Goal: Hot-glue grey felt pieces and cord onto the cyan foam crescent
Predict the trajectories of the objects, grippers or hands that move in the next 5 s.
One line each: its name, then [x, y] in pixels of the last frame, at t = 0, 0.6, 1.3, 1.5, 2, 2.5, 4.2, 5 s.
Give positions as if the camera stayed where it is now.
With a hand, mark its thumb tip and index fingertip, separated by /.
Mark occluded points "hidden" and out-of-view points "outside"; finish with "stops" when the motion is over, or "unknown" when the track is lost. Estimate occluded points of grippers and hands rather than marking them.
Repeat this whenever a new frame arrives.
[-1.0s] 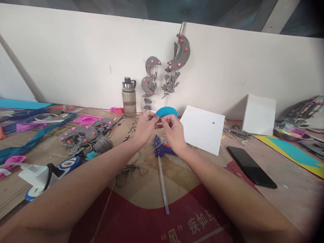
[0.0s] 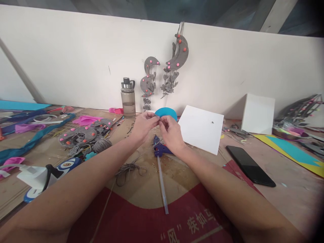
cyan foam crescent: [166, 113] [147, 109] [143, 119] [142, 120] [147, 120] hidden hidden [159, 125]
blue hot glue gun: [159, 148] [159, 148] [159, 148] [158, 147] [161, 138] [163, 135] [168, 133] [168, 132]
left hand: [161, 116]/[156, 117] [143, 113]/[142, 114] [140, 122]/[137, 123] [139, 123]/[137, 123] [143, 123]/[140, 124] unknown
right hand: [161, 123]/[158, 122] [144, 139]/[137, 132] [171, 153]/[165, 149] [170, 153]/[164, 145] [160, 144]/[158, 135] [159, 141]/[156, 137] [165, 138]/[165, 136] [165, 137]/[165, 134]

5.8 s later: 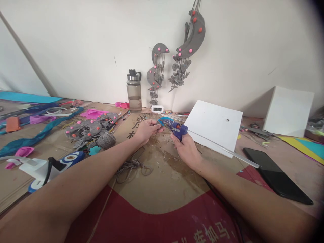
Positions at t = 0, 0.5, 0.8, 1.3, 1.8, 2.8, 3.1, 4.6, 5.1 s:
cyan foam crescent: [165, 121] [165, 121] [165, 121] [165, 121] [166, 121] [166, 119] [165, 119] [158, 107] [176, 102]
blue hot glue gun: [177, 129] [176, 130] [176, 129] [177, 130] [177, 130] [177, 130] [177, 130] [166, 147] [168, 148]
left hand: [163, 125]/[160, 126] [163, 125]/[160, 126] [163, 125]/[160, 126] [163, 126]/[160, 126] [163, 125]/[160, 126] [162, 124]/[160, 124] [161, 123]/[159, 123] [152, 111]/[151, 113] [164, 108]/[163, 109]
right hand: [172, 134]/[171, 134] [172, 135]/[171, 133] [172, 135]/[171, 127] [172, 136]/[171, 128] [172, 136]/[171, 127] [172, 136]/[172, 131] [173, 135]/[172, 130] [176, 153]/[171, 147] [158, 120]/[164, 115]

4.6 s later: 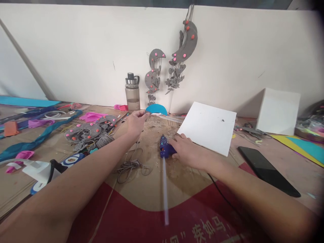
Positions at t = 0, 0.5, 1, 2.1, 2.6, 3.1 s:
cyan foam crescent: [156, 109] [173, 105] [168, 103] [170, 107] stops
left hand: [150, 113]/[149, 115] [162, 110]/[161, 111] [160, 110]/[159, 111] [162, 111]/[159, 114] [160, 111]/[158, 114] [160, 112]/[159, 115]
right hand: [174, 153]/[170, 147] [156, 122]/[162, 117] [157, 113]/[159, 115] unknown

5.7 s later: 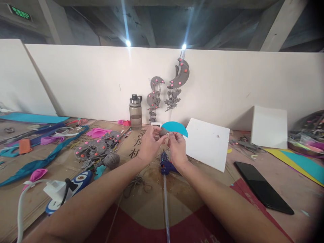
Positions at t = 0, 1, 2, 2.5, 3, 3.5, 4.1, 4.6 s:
cyan foam crescent: [174, 128] [159, 120] [160, 122] [145, 115] [137, 113] [142, 122] [147, 129] [151, 130]
blue hot glue gun: [166, 165] [166, 165] [166, 165] [166, 165] [166, 165] [166, 165] [171, 139] [168, 144]
loose grey cord: [136, 184] [141, 173] [140, 171] [142, 169] [141, 170] [139, 168] [142, 170] [143, 170]
left hand: [167, 136]/[160, 131] [162, 130]/[160, 132] [163, 131]/[161, 133] [149, 122]/[147, 125] [142, 120]/[140, 122] [147, 128]/[145, 130] [152, 135]/[150, 137] [155, 137]/[153, 138]
right hand: [170, 132]/[168, 137] [167, 134]/[167, 133] [167, 133]/[166, 135] [163, 137]/[164, 137] [157, 139]/[159, 148] [175, 170]/[171, 161] [171, 149]/[168, 144] [164, 149]/[164, 151]

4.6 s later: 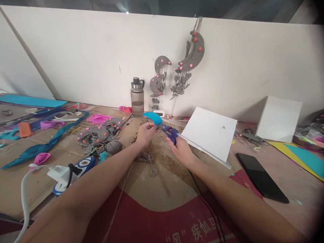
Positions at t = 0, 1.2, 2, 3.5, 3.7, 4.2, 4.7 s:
right hand: [168, 138]/[167, 140] [168, 138]/[170, 140] [167, 139]/[169, 141] [170, 137]/[173, 144] [170, 137]/[172, 144] [168, 138]/[170, 142] [168, 139]/[169, 140]

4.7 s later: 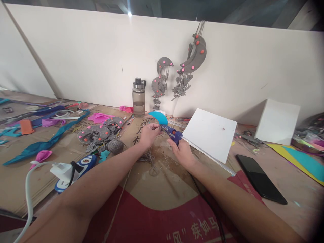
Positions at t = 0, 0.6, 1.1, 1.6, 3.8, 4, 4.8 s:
cyan foam crescent: [160, 118] [157, 116] [137, 100] [132, 90] [160, 100] [158, 100] [163, 101]
blue hot glue gun: [175, 135] [176, 132] [172, 134] [170, 151] stops
left hand: [163, 127]/[160, 128] [160, 123]/[159, 124] [146, 109]/[143, 111] [143, 100]/[140, 103] [164, 109]/[160, 113] [162, 109]/[160, 113] [168, 116]/[160, 110]
right hand: [169, 139]/[170, 140] [171, 137]/[172, 142] [171, 142]/[174, 137] [174, 158]/[173, 151] unknown

